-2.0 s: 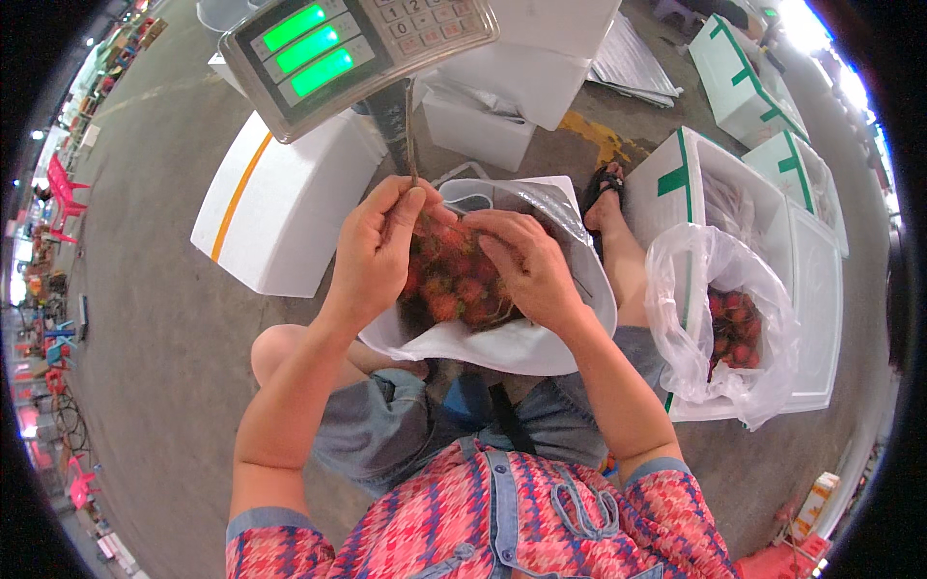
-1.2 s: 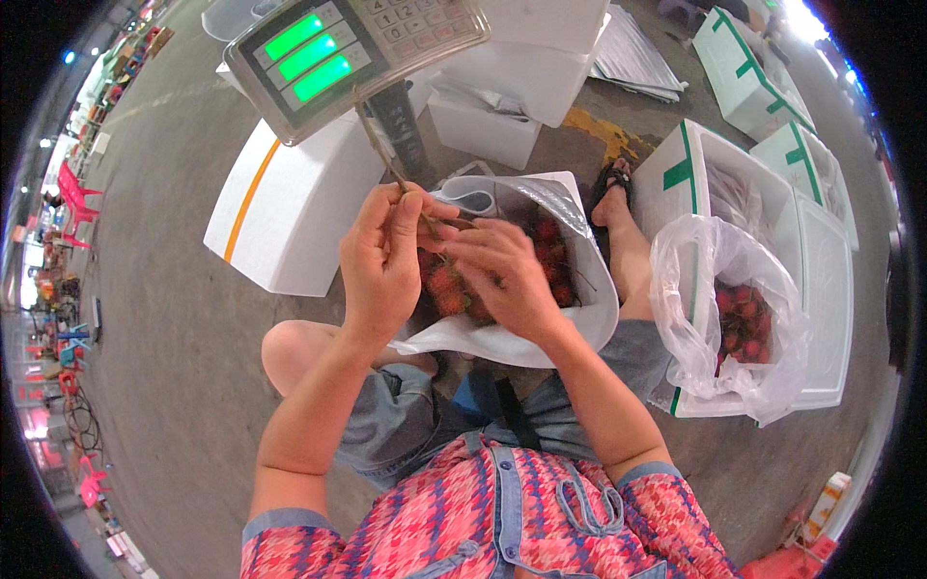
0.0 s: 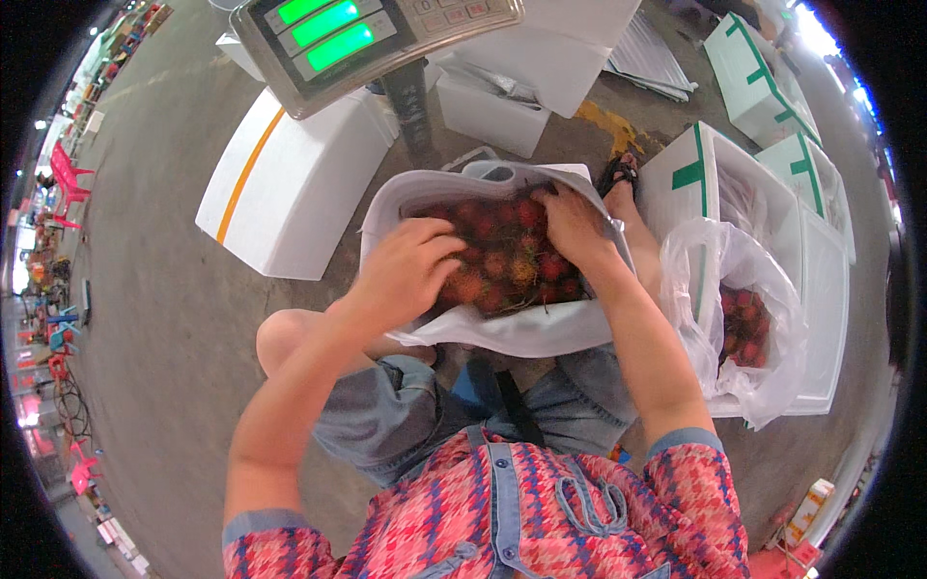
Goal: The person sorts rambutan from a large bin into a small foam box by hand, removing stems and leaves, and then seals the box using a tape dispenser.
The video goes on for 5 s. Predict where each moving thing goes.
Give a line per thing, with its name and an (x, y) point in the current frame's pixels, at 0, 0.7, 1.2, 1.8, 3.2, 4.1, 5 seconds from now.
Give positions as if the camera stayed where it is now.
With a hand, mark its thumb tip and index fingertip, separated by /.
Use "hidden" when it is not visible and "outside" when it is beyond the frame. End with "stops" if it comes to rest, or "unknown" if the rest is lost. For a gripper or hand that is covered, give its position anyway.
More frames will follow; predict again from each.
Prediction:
left hand: (441, 273)/(452, 249) (445, 296)/(444, 293) (435, 291)/(448, 280) (466, 310)/(469, 283) (407, 303)/(405, 270) (426, 302)/(431, 274) (453, 315)/(460, 286)
right hand: (536, 212)/(526, 196) (566, 295)/(563, 280) (698, 310)/(711, 283) (674, 309)/(683, 294) (655, 292)/(648, 279) (723, 351)/(734, 344) (712, 365)/(713, 363)

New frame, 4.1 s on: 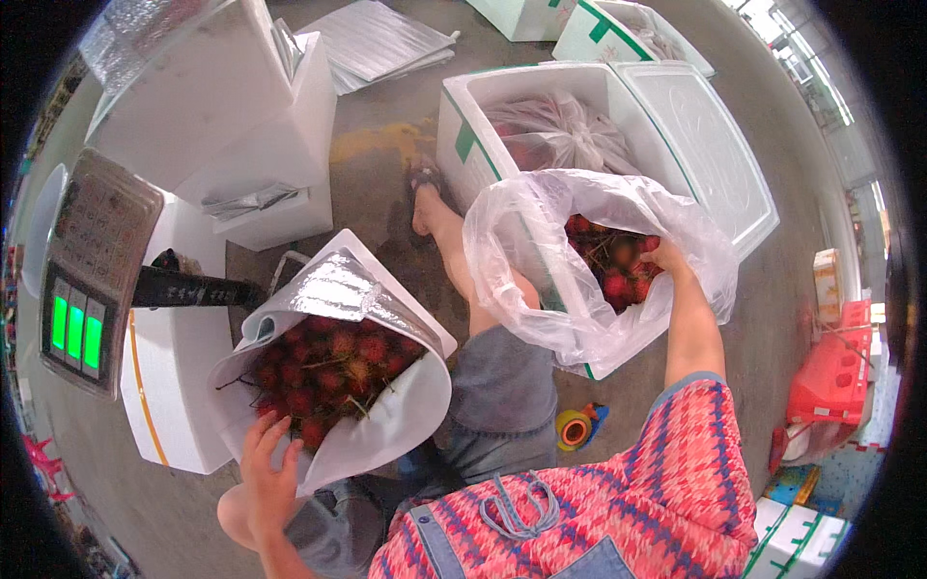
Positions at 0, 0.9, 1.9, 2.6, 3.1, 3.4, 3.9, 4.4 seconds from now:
handful of rambutan: (637, 261) (631, 272) (291, 429) hidden hidden hidden hidden hidden
left hand: (296, 446)/(285, 422) (321, 443)/(310, 417) (342, 467)/(326, 440) (316, 460)/(300, 433) (307, 454)/(292, 431) (352, 397)/(335, 368) (363, 300)/(356, 274) (301, 402)/(293, 384)
right hand: (636, 255)/(645, 240) (635, 274)/(637, 270) (321, 463)/(237, 456) (650, 259)/(655, 251) (628, 258)/(640, 239) (435, 302)/(441, 259) (376, 251)/(386, 241) (372, 367)/(349, 331)

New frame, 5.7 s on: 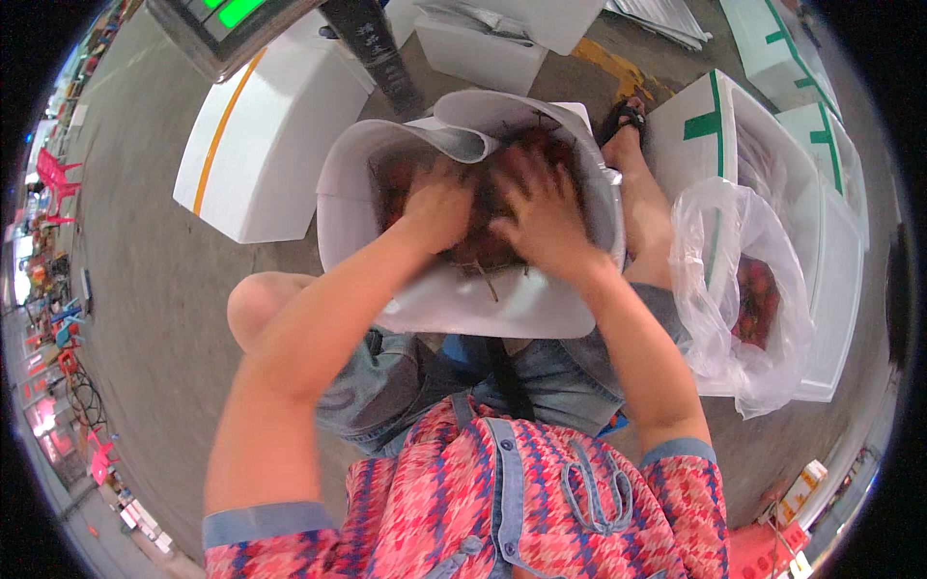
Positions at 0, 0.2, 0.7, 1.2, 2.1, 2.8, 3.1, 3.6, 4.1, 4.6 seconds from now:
silver foil liner bag: (471, 214) (471, 214) (471, 214) (471, 214) (471, 214) (471, 214) (468, 218) (480, 199) stops
left hand: (468, 200)/(472, 179) (459, 200)/(469, 161) (447, 275)/(454, 262) (444, 265)/(443, 267) (502, 230)/(487, 174) (473, 336)/(461, 292) (508, 374)/(508, 327) (516, 243)/(505, 194) (514, 233)/(492, 198) (365, 226)/(314, 209)
right hand: (499, 219)/(498, 171) (496, 233)/(483, 195) (550, 238)/(548, 210) (518, 244)/(505, 229) (490, 181)/(501, 141) (521, 205)/(525, 198) (529, 164)/(496, 124) (493, 152)/(495, 149) (511, 203)/(505, 193) (460, 255)/(450, 214)

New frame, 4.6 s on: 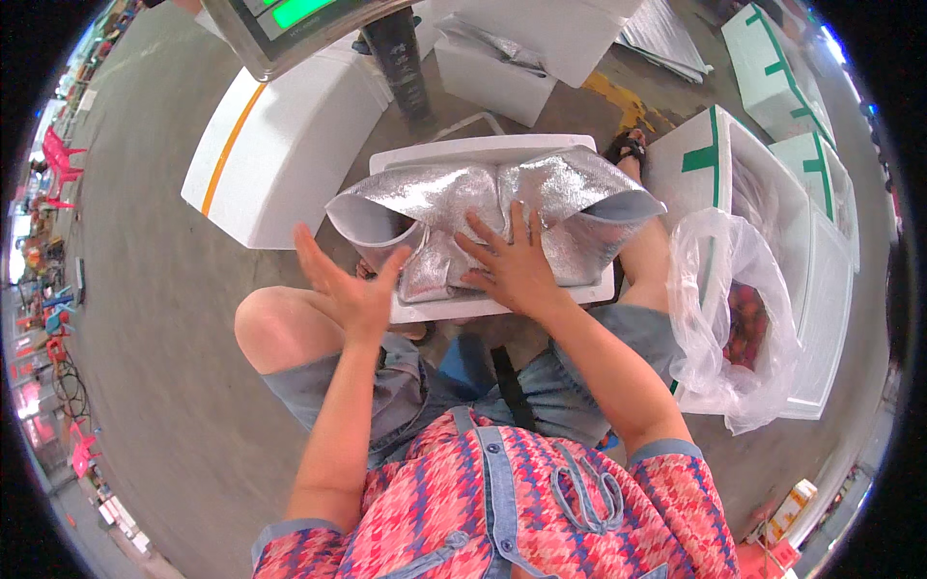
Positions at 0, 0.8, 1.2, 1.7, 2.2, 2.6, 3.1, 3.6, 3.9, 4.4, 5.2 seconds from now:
blue and orange tape dispenser with yellow tape: (607, 441) (607, 441) (607, 441) (607, 441) (607, 441) (607, 441) (607, 441) (607, 441) (607, 441) (607, 441) (573, 440)
left hand: (384, 241)/(336, 221) (517, 260)/(471, 199) (389, 225)/(313, 214) (358, 216)/(359, 205) (502, 222)/(473, 191) (514, 258)/(523, 217) (534, 283)/(535, 229) (523, 281)/(512, 239) (488, 261)/(477, 211) (500, 296)/(480, 221) (477, 302)/(482, 220)
right hand: (469, 275)/(462, 235) (483, 267)/(481, 220) (455, 236)/(452, 194) (470, 253)/(451, 230) (501, 293)/(495, 263) (518, 238)/(540, 198) (608, 260)/(655, 258) (491, 227)/(500, 198) (472, 249)/(479, 219) (632, 397)/(626, 402) (558, 440)/(560, 441)

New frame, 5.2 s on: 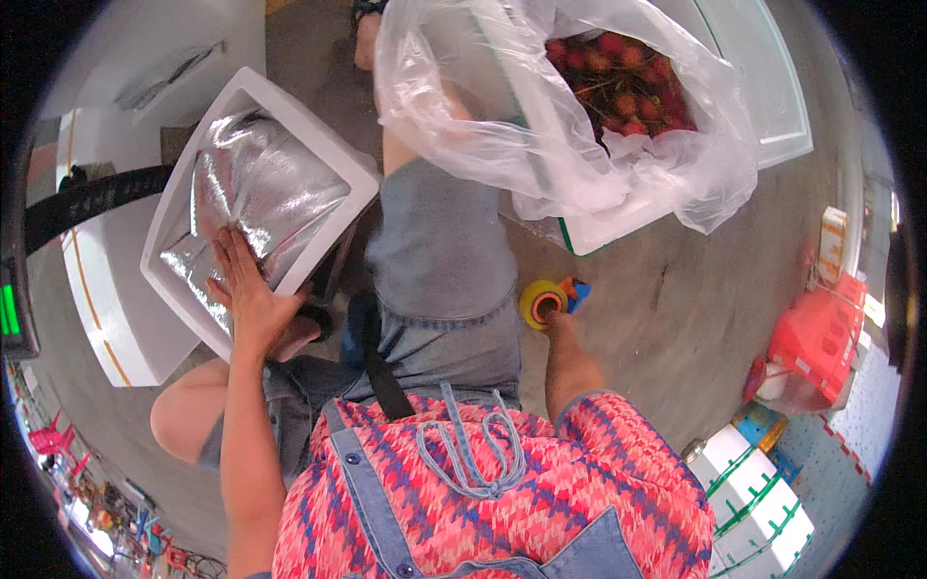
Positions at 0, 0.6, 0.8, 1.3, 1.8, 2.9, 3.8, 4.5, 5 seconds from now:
silver foil liner bag: (256, 207) (253, 212) (242, 227) (242, 221) (238, 223) (215, 243) (238, 227) (243, 221) (238, 232)
blue and orange tape dispenser with yellow tape: (553, 301) (546, 259) (164, 304) (206, 241) (316, 166) (293, 302) (312, 330) (283, 235) (265, 219)
left hand: (300, 287)/(231, 231) (327, 272)/(250, 224) (331, 264)/(253, 220) (337, 260)/(256, 220) (324, 259)/(252, 225) (199, 222)/(214, 221) (259, 199)/(222, 157) (296, 219)/(233, 161) (289, 225)/(220, 175)
right hand: (540, 310)/(546, 307) (548, 317)/(529, 225) (197, 317)/(129, 266) (212, 266)/(184, 234) (301, 201)/(291, 160) (324, 367)/(262, 308) (289, 371)/(272, 295) (237, 247)/(264, 235) (225, 238)/(255, 227)

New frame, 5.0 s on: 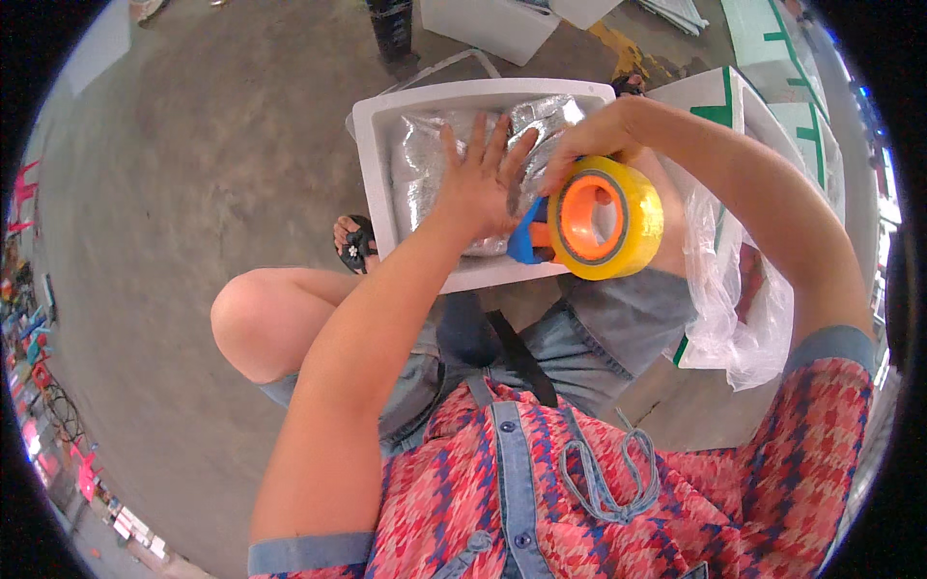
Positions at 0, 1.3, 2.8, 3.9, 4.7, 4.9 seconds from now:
small white foam box: (485, 184) (486, 175) (218, 174) stops
silver foil liner bag: (485, 177) (483, 180) (194, 176) stops
blue and orange tape dispenser with yellow tape: (587, 220) (626, 209) (535, 212) (542, 196) (554, 184) (572, 184)
left hand: (525, 214)/(533, 130) (385, 217)/(377, 203) unknown
right hand: (541, 195)/(553, 207) (646, 221)/(633, 209) (545, 200)/(521, 206) (541, 192)/(521, 186) (553, 180)/(540, 170) (572, 189)/(559, 170)

